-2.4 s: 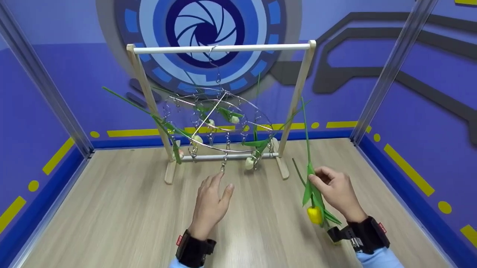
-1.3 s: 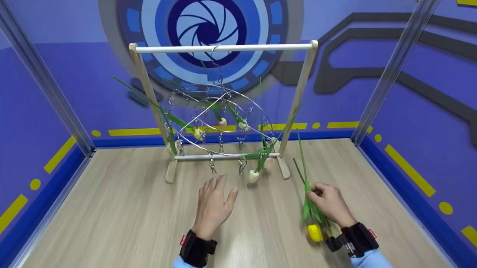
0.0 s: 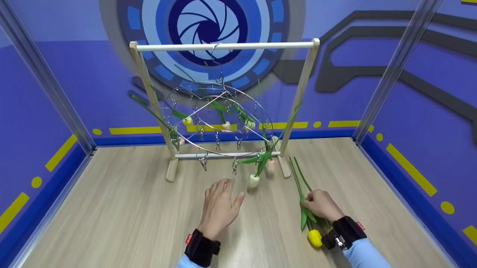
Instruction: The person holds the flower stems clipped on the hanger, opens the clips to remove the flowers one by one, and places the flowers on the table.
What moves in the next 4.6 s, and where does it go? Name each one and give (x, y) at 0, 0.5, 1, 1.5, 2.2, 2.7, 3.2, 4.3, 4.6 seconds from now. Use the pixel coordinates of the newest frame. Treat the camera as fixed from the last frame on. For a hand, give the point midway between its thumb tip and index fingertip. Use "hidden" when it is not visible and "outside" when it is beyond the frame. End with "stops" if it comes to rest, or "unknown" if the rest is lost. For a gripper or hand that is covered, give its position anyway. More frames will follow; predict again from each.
cream white tulip: (168, 128) (168, 128) (168, 128) (168, 128) (168, 128) (168, 128) (168, 128) (171, 130) (176, 137)
left hand: (240, 189) (241, 189) (240, 188) (239, 187) (241, 181) (225, 174) (193, 163) (176, 136) (177, 135)
right hand: (308, 207) (305, 207) (306, 209) (306, 202) (294, 188) (275, 185) (257, 174) (258, 156) (266, 151)

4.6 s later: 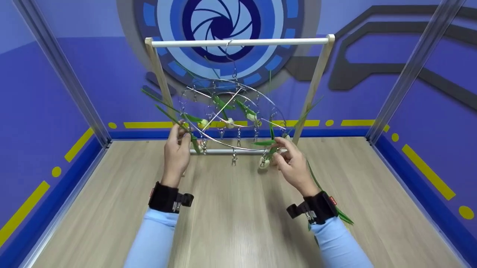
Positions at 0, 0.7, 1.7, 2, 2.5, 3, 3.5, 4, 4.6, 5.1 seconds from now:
cream white tulip: (189, 132) (203, 137) (237, 157) (247, 158) (249, 157) (252, 156) (255, 154) (257, 154) stops
left hand: (189, 130) (205, 134) (235, 151) (243, 154) (246, 155) (247, 153) (249, 153) stops
right hand: (277, 148) (286, 142) (269, 164) (252, 175) (252, 178) (255, 176) (257, 175) (258, 171) stops

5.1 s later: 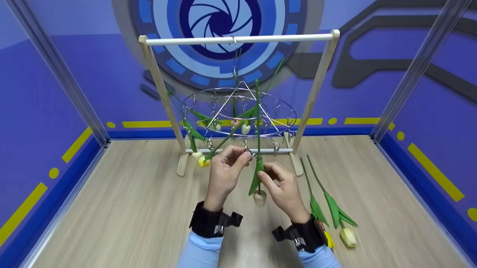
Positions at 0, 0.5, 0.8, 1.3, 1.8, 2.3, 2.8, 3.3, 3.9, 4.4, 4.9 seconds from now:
right hand: (260, 174) (261, 174) (261, 174) (261, 174) (263, 175) (264, 177) (264, 178) (268, 180) (268, 182) stops

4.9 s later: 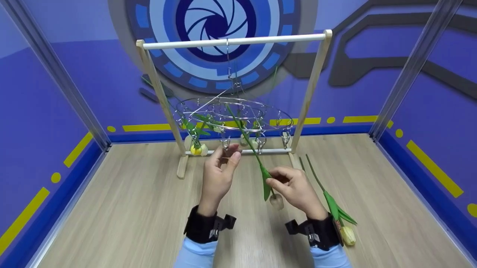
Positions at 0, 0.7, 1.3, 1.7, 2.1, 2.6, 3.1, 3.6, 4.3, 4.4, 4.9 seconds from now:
cream white tulip: (261, 163) (260, 164) (273, 163) (283, 164) (289, 165) (303, 167) (296, 176) (289, 187) (281, 202) stops
left hand: (241, 152) (233, 166) (231, 171) (231, 171) (231, 172) (232, 172) (232, 173) (232, 173) (237, 176) (238, 177) (240, 179)
right hand: (269, 181) (276, 177) (291, 171) (299, 171) (304, 175) (311, 178) (306, 185) (304, 196) (298, 208) (298, 209) (299, 212)

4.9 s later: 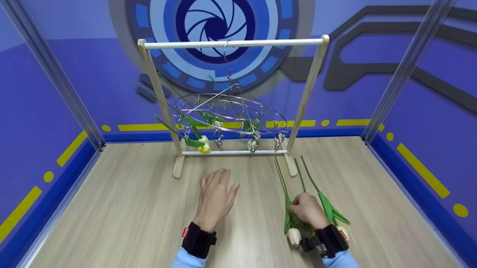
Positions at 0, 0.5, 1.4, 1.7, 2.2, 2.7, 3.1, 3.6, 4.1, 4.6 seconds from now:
cream white tulip: (288, 199) (287, 200) (288, 217) stops
pale yellow tulip: (186, 138) (186, 138) (186, 138) (186, 138) (186, 138) (181, 140) (190, 137) (203, 143) (221, 145) (239, 150)
left hand: (237, 179) (236, 179) (231, 177) (222, 172) (196, 154) (193, 138) (199, 140) (212, 147) (225, 154) (242, 159)
right hand: (295, 212) (296, 211) (298, 205) (294, 204) (279, 203) (271, 199) (269, 196) (266, 193) (259, 183) (251, 171)

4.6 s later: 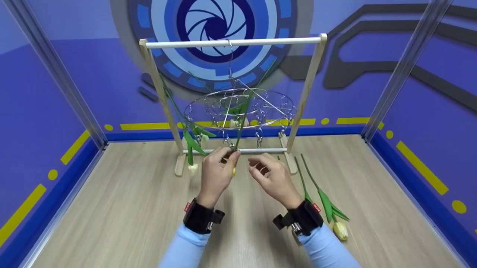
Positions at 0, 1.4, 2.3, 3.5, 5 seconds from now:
pale yellow tulip: (237, 144) (255, 148) (259, 147) stops
left hand: (242, 156) (249, 145) (255, 145) (255, 149) (254, 150)
right hand: (251, 168) (255, 158) (255, 160) (257, 160) (258, 163)

